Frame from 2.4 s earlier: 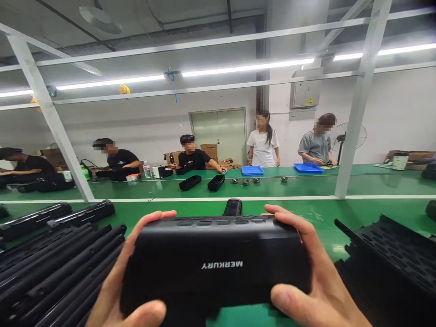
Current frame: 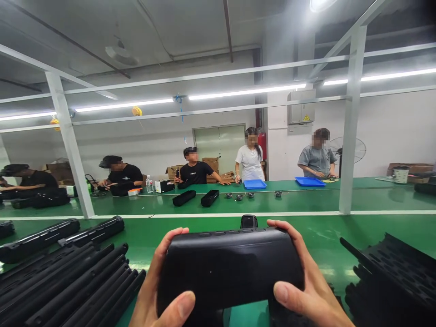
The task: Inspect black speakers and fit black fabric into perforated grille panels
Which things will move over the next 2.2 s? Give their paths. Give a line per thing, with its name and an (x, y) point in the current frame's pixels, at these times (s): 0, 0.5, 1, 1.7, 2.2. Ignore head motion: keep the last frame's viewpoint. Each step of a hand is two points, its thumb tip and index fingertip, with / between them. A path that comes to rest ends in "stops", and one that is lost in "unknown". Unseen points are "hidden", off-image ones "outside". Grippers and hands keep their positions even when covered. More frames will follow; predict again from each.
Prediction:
black speaker: (230, 268) (235, 268) (227, 264) (235, 267) (243, 267)
right hand: (281, 283)/(276, 224) (281, 286)/(283, 218) (265, 275)/(273, 224) (276, 260)/(273, 224) (280, 248)/(274, 227)

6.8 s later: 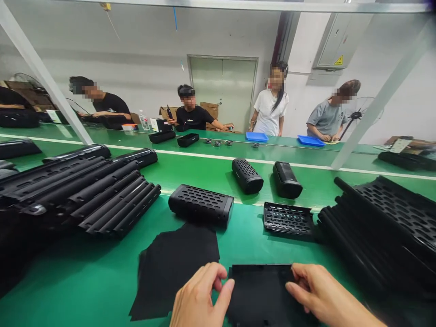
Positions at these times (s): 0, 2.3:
right hand: (287, 287)/(303, 293) (294, 265)/(285, 265)

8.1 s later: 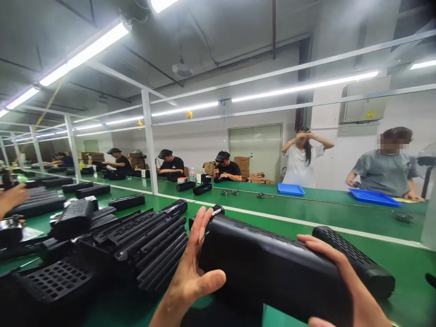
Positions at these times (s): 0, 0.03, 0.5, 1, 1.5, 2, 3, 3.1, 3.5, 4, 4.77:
black speaker: (272, 271) (273, 269) (283, 253) (294, 253) (289, 248) (304, 242) (302, 245) (303, 247) (295, 249) (289, 254) (279, 252)
left hand: (221, 267)/(204, 212) (223, 266)/(209, 212) (232, 254)/(225, 213) (240, 240)/(236, 216) (251, 245)/(235, 217) (249, 255)/(235, 215) (247, 255)/(236, 215) (246, 251)/(236, 217) (250, 258)/(240, 217) (239, 235)/(239, 217) (238, 239)/(237, 219)

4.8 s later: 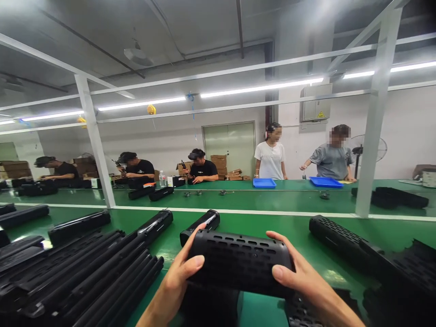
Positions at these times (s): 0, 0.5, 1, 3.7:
black speaker: (240, 263) (264, 219) (275, 236) (298, 242)
left hand: (202, 251)/(205, 225) (167, 232)/(165, 219) (166, 236)/(172, 230) outside
right hand: (276, 262)/(268, 235) (273, 216)/(277, 217) (283, 244)/(288, 236) outside

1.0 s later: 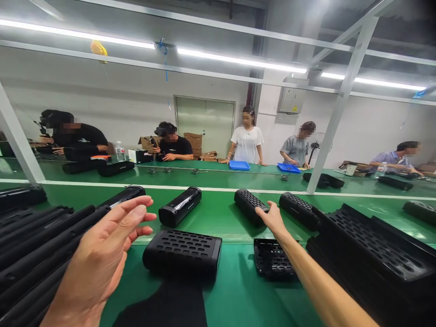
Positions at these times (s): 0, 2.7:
black speaker: (252, 207) (271, 210)
left hand: (149, 203)/(150, 200) outside
right hand: (256, 214)/(260, 208) (277, 322)/(278, 321)

